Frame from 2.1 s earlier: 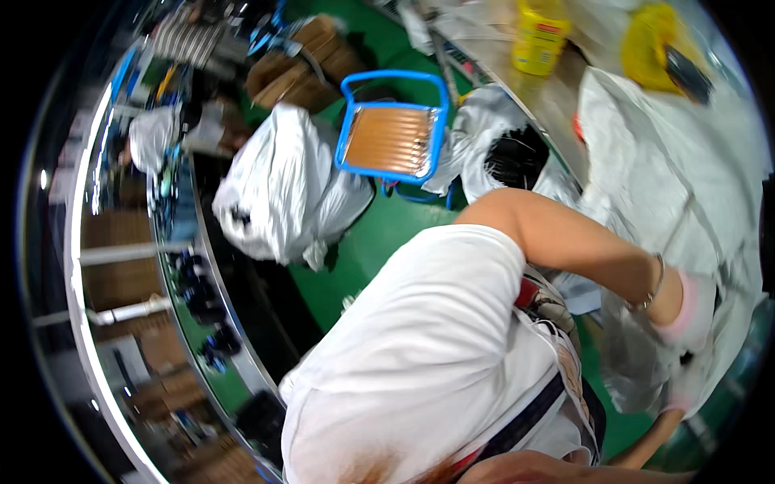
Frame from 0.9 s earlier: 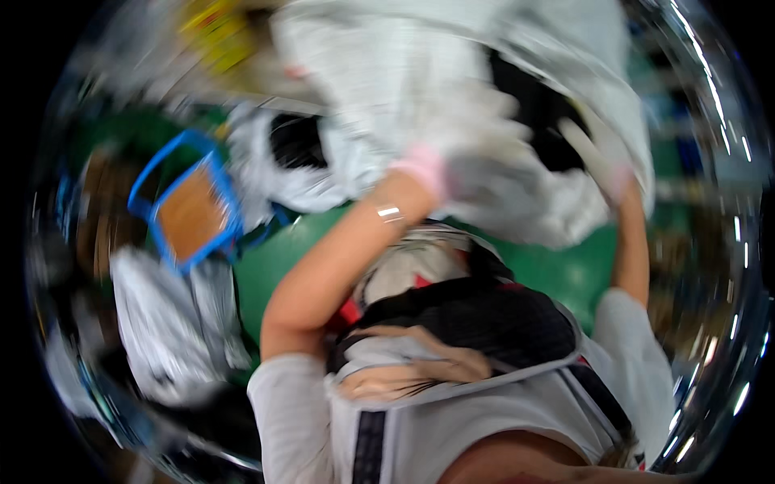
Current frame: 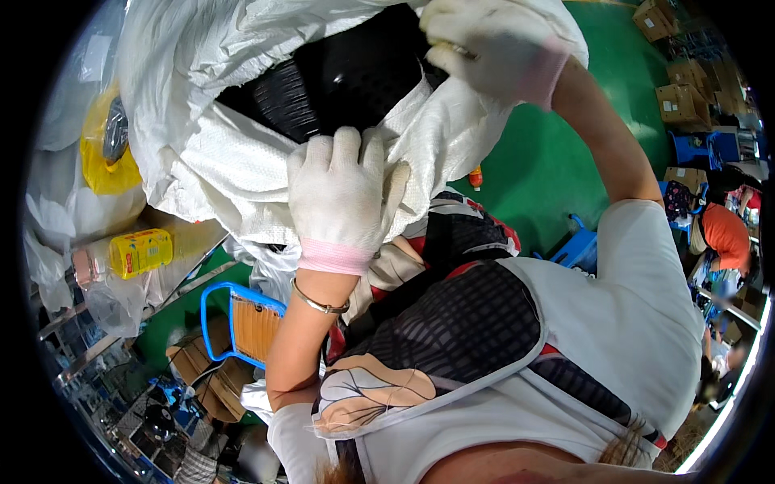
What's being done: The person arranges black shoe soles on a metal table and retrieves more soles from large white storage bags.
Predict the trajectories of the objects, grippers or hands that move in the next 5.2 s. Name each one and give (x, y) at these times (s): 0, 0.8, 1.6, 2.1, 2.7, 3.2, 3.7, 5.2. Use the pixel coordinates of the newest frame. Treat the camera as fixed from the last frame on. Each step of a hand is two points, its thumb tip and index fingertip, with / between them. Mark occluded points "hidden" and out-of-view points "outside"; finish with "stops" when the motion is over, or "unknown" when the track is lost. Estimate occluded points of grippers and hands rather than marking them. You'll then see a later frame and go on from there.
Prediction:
large white woven sack: (327, 109) (336, 106) (334, 114) (319, 105) (306, 60) (289, 40) stops
stack of black perforated shoe pieces: (381, 60) (435, 45) (442, 64) (425, 55) (420, 68) (456, 118) (454, 112) (301, 386)
left hand: (401, 169)/(380, 130) (429, 64)/(430, 29) (432, 37)/(441, 8) outside outside (454, 50)/(439, 26) (436, 47)/(436, 20) (260, 420)/(248, 417)
right hand: (442, 58)/(453, 50) (500, 62)/(486, 48) (501, 123)/(505, 120) (445, 76)/(469, 38) (437, 101)/(473, 42) (443, 155)/(490, 79) (445, 156)/(462, 65) (340, 432)/(238, 362)

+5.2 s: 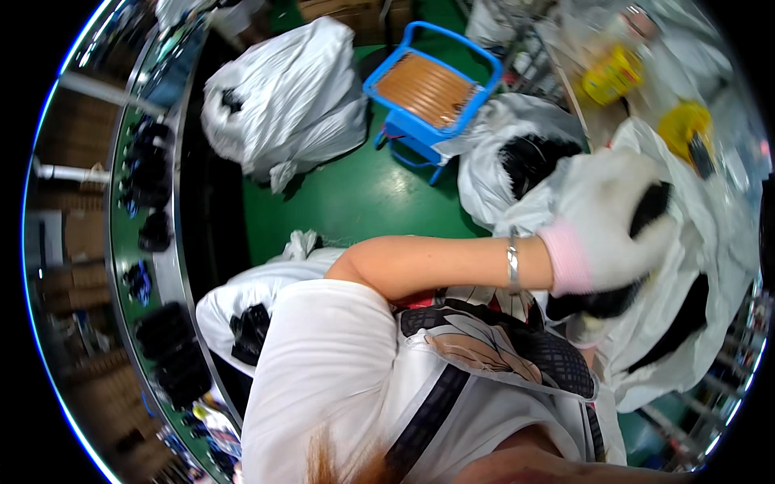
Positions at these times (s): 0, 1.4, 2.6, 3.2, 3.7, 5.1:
stack of black perforated shoe pieces: (612, 260) (214, 162) (127, 218) (133, 227) stops
pair of blue and black shoes: (137, 282) (137, 282) (137, 282) (137, 282) (137, 282) (134, 306)
left hand: (651, 224)/(640, 192) (206, 191)/(215, 183) (125, 236)/(135, 222) (139, 252)/(144, 262) (153, 250)/(165, 262) (275, 235)/(291, 242)
right hand: (586, 294)/(640, 204) (212, 138)/(212, 160) (118, 218)/(132, 225) (129, 227)/(139, 218) (131, 227)/(137, 218) (136, 291)/(134, 299)

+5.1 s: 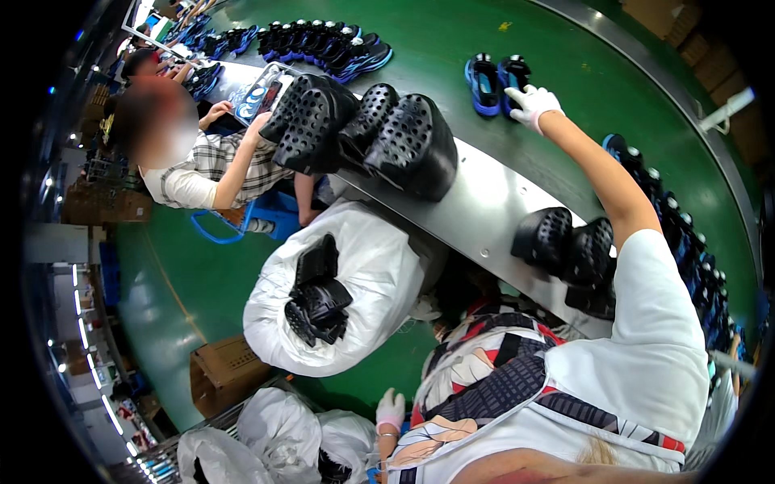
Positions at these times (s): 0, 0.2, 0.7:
pair of blue and black shoes: (498, 85) (501, 82) (585, 138)
left hand: (401, 393)/(393, 387) (411, 391)/(406, 387) (420, 393)/(414, 388)
right hand: (515, 113)/(510, 91) (493, 110)/(497, 95) (582, 164)/(591, 148)

